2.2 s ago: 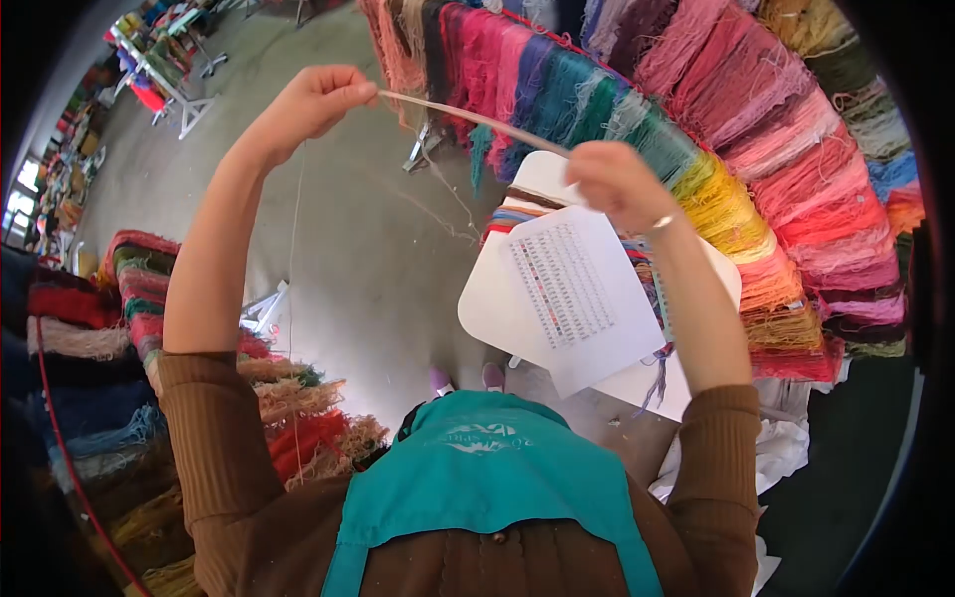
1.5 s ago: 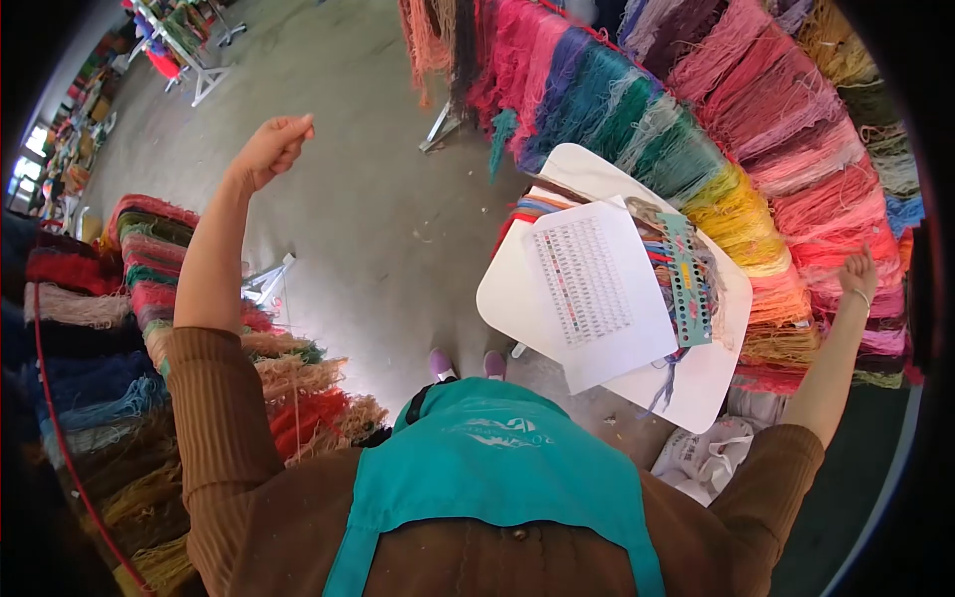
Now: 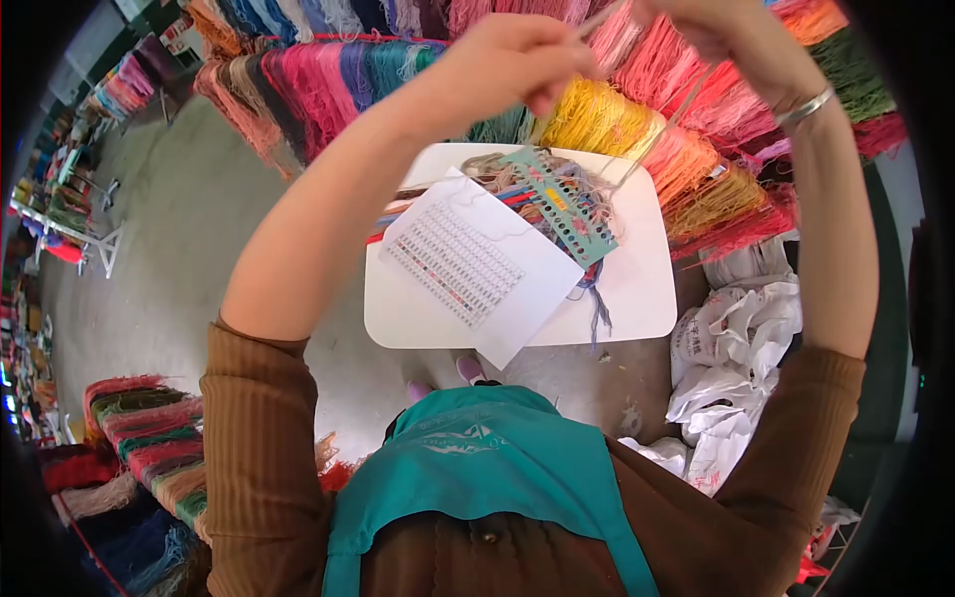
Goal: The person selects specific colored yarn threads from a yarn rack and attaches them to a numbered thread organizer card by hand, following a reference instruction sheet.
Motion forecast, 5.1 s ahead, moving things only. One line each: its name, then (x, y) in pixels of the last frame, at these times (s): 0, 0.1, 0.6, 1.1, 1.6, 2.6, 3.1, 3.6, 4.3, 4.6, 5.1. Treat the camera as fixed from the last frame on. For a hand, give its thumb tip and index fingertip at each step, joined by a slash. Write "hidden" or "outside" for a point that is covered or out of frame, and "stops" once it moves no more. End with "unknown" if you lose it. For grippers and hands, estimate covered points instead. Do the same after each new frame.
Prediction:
bundle of beige yarn strands: (604, 18) (553, 9) (610, 39) (811, 221) (610, 106) (105, 256) (83, 327) (90, 324) (94, 287) (67, 307) (68, 345)
left hand: (582, 67)/(584, 80) (514, 40)/(521, 68) (414, 149)/(416, 168) (469, 180)/(468, 177) (283, 104)/(283, 111) (77, 267)/(77, 265) (102, 333)/(112, 338) (157, 371)/(166, 374) (222, 389)/(227, 392) (256, 395)/(259, 400) (171, 355)/(173, 330)
right hand: (654, 0)/(644, 16) outside unknown

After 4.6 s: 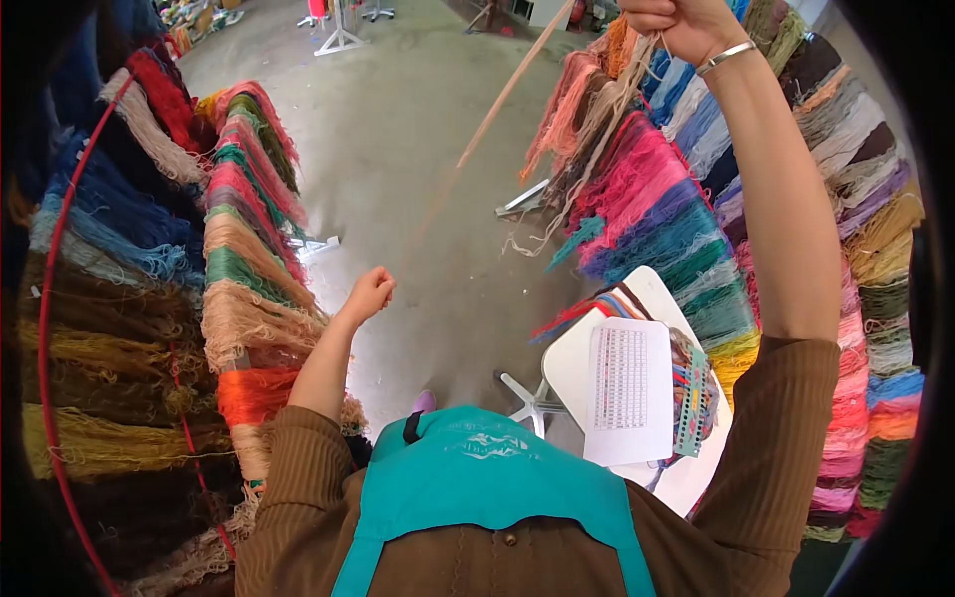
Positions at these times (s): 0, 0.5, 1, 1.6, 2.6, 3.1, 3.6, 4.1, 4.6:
bundle of beige yarn strands: (525, 63) (549, 91) (615, 110) (594, 113) (530, 117) (532, 87) (526, 124) (482, 200) (457, 218)
left hand: (394, 282)/(391, 287) (474, 200)/(490, 190) (518, 207)/(526, 205) (488, 187)/(489, 188) (423, 269)/(421, 269) (401, 315)/(400, 314) (469, 191)/(478, 162) (337, 180)/(346, 193) (248, 222)/(255, 239)
right hand: outside outside (730, 13)/(734, 34) (706, 51)/(698, 69) outside outside (550, 104)/(549, 132) (587, 228)/(588, 238) (625, 227)/(623, 236)

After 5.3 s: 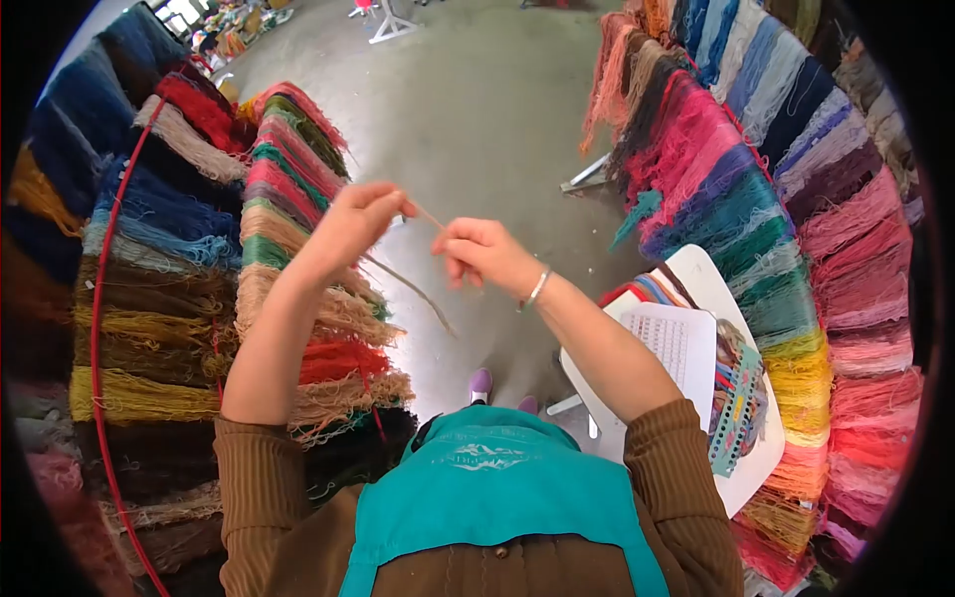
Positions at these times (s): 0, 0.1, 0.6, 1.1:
bundle of beige yarn strands: (427, 216) (415, 212) (442, 216) (461, 239)
left hand: (397, 199)/(406, 219) (348, 190)/(359, 207) (236, 219)/(243, 226) (261, 246)/(274, 245)
right hand: (452, 246)/(442, 252) (483, 239)/(475, 251) (587, 231)/(583, 239) (638, 195)/(637, 184)

